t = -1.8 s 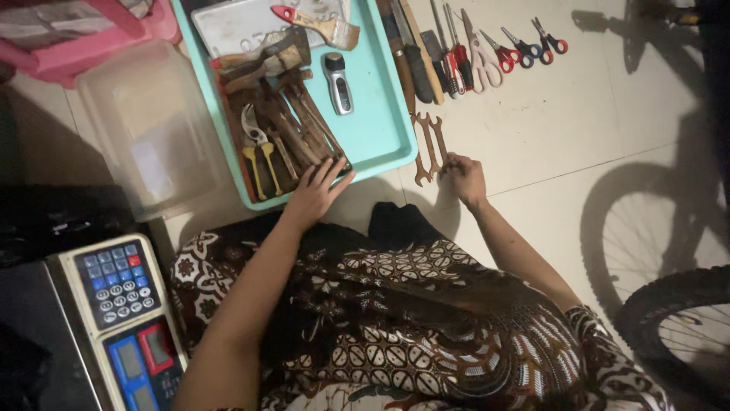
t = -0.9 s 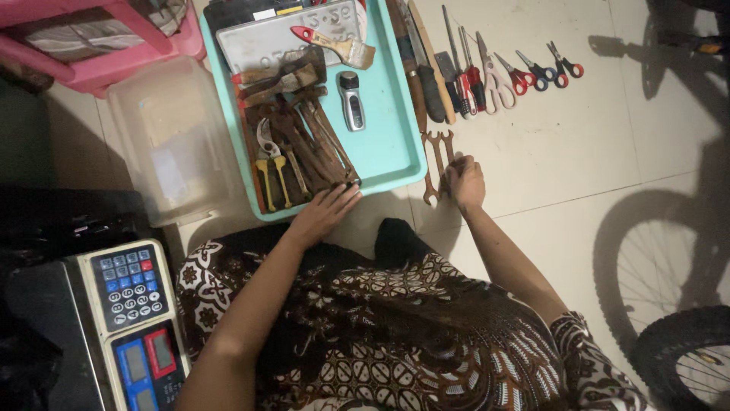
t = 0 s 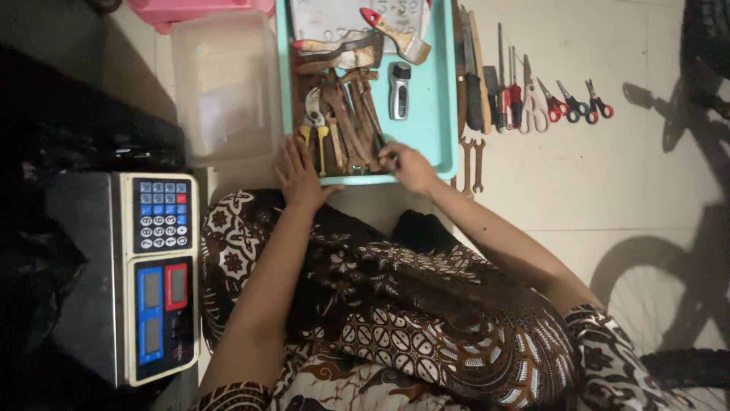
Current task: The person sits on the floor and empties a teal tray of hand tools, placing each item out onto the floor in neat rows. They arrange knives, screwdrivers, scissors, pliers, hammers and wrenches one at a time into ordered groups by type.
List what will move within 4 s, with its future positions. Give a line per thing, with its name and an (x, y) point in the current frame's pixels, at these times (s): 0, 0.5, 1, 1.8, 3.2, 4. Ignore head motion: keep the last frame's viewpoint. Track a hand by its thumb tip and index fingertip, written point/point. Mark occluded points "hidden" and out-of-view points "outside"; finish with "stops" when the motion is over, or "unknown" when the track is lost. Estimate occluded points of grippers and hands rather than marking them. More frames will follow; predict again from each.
left hand: (343, 190)/(297, 139) (340, 190)/(298, 141) (338, 191)/(300, 139) (343, 193)/(301, 142) (372, 200)/(401, 179) (372, 197)/(402, 181)
right hand: (388, 162)/(382, 154) (359, 183)/(338, 164) (348, 179)/(334, 167) (354, 181)/(356, 169) (519, 199)/(513, 191) (499, 194)/(506, 190)

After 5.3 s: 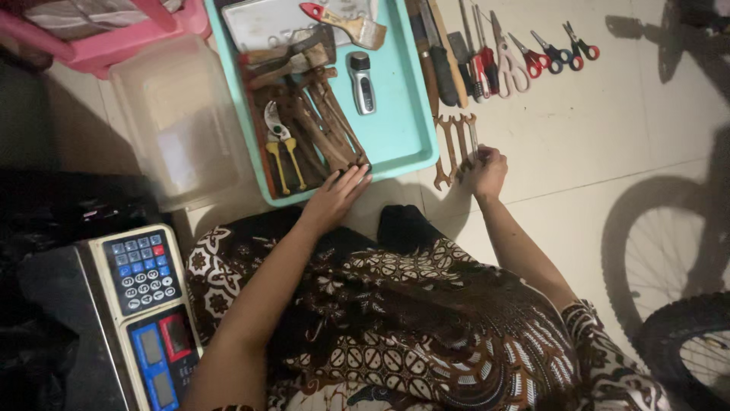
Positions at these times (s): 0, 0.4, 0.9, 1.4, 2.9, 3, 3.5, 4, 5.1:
offset ring spanner: hidden hidden hidden (340, 130) (493, 140) (496, 145) (488, 148) (484, 148) (477, 154)
left hand: (344, 198)/(369, 176) (330, 188)/(357, 165) (320, 194)/(267, 146) (321, 196)/(269, 148) (330, 197)/(280, 144) (329, 199)/(281, 145) (330, 196)/(282, 143) (330, 198)/(283, 145) (326, 199)/(277, 146)
right hand: (479, 159)/(484, 150) (448, 147)/(456, 129) (369, 163)/(362, 149) (357, 160)/(359, 155) (498, 174)/(495, 168) (501, 177)/(499, 171) (498, 180)/(501, 172) (491, 179)/(495, 171) (429, 155)/(426, 138)

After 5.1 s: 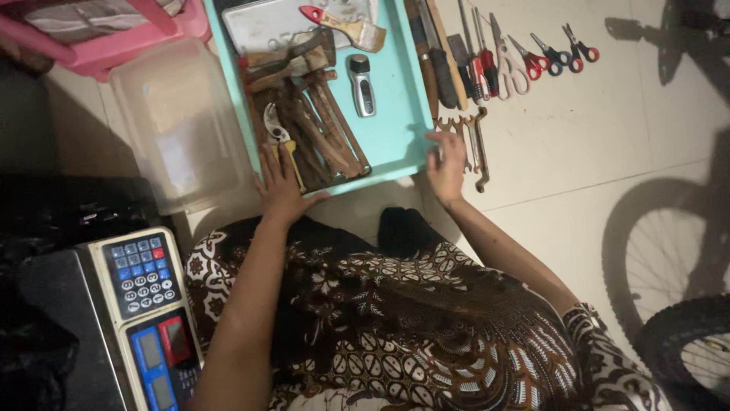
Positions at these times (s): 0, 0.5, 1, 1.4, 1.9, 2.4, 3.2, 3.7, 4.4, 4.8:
large rusty open-end wrench: (316, 134) (316, 134) (316, 134) (312, 138) (338, 138) (464, 130) (500, 144) (501, 144) (500, 141) (498, 139)
right hand: (432, 152)/(428, 135) (339, 184)/(326, 167) (341, 185)/(329, 169) (339, 183)/(338, 176) (372, 164)/(363, 154) (467, 146)/(463, 133) (508, 177)/(506, 168) (500, 178)/(513, 168) (502, 176)/(510, 162) (498, 159)/(507, 146)

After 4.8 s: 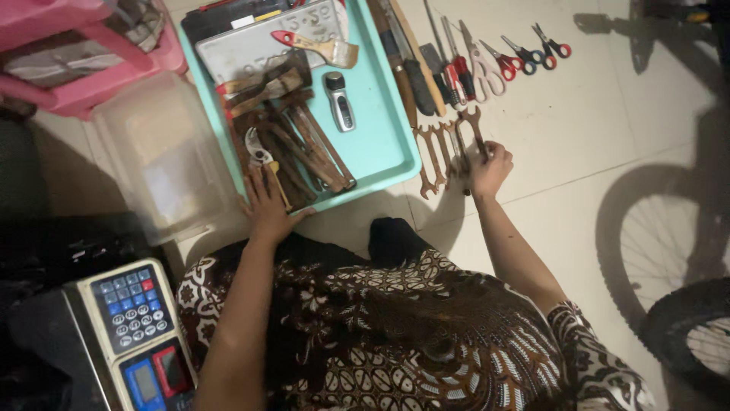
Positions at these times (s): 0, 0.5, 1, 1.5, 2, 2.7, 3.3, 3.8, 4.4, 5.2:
wooden-handled screwdriver: hidden hidden hidden hidden hidden hidden (300, 145) (362, 115) (501, 131) (495, 153)
left hand: (314, 212)/(264, 164) (311, 220)/(258, 169) (310, 221)/(257, 172) (311, 221)/(255, 173) (310, 222)/(256, 173) (308, 222)/(254, 175) (307, 224)/(254, 174) (319, 229)/(307, 177) (314, 210)/(333, 183) (305, 210)/(335, 184)
right hand: (480, 158)/(488, 144) (374, 168)/(363, 155) (338, 190)/(328, 181) (333, 192)/(333, 175) (331, 185)/(326, 176) (314, 169)/(314, 157) (308, 169)/(311, 153) (363, 127)/(372, 119) (500, 148)/(507, 143) (496, 170)/(506, 160)

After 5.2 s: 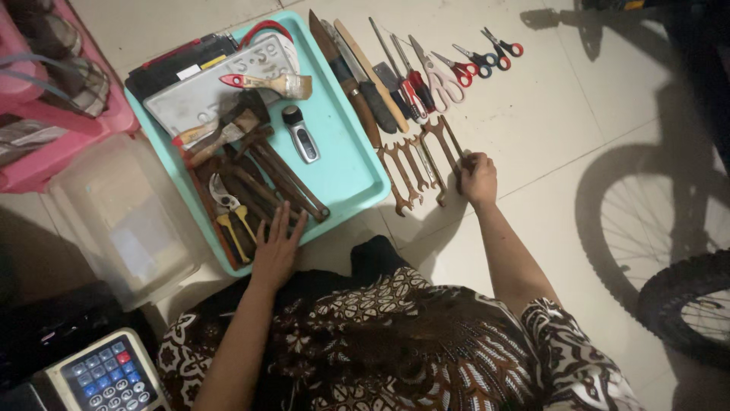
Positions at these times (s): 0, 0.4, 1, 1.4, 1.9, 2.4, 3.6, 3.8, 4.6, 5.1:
rusty metal chisel: hidden hidden hidden (267, 174) (267, 174) (267, 174) (255, 176) (284, 173) (402, 134) (466, 132)
left hand: (281, 244)/(305, 212) (285, 241)/(303, 210) (286, 244)/(302, 210) (293, 250)/(260, 203) (294, 250)/(247, 208) (293, 250)/(246, 207) (247, 201)/(272, 182) (295, 215)/(295, 209) (306, 237)/(319, 208) (305, 244)/(321, 210)
right hand: (465, 168)/(472, 157) (470, 159)/(469, 154) (456, 149)/(461, 136) (357, 163)/(346, 151) (304, 217)/(304, 202) (302, 196)/(302, 192) (304, 185)/(312, 182) (305, 185)/(313, 184) (416, 159)/(419, 154) (479, 162)/(483, 160)

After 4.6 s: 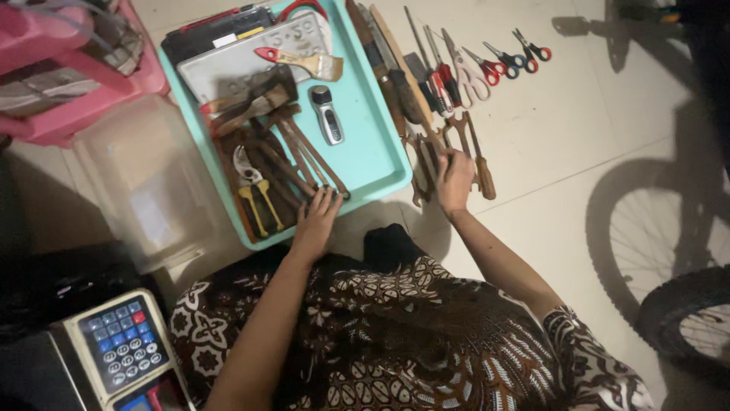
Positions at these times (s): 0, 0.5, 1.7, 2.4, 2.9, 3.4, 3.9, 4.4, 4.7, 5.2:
rusty metal chisel: (430, 132) (492, 138) (484, 147) (482, 145) (479, 150) stops
long rusty ring spanner: (318, 158) (318, 158) (318, 158) (318, 158) (318, 158) (318, 158) (313, 154) (311, 149) (318, 146) (347, 131)
left hand: (324, 224)/(340, 196) (322, 231)/(342, 199) (331, 225)/(344, 200) (323, 231)/(341, 200) (320, 229)/(336, 200) (330, 224)/(300, 182) (329, 223)/(297, 186) (329, 222)/(298, 185) (328, 224)/(299, 186) (332, 223)/(308, 183)
right hand: (443, 158)/(446, 154) (502, 168)/(506, 167) (495, 169)/(497, 163) (492, 167)/(496, 158) (415, 152)/(418, 137) (347, 193)/(339, 181) (339, 193)/(342, 182) (334, 178)/(342, 176) (342, 173)/(338, 175) (372, 166)/(368, 170)

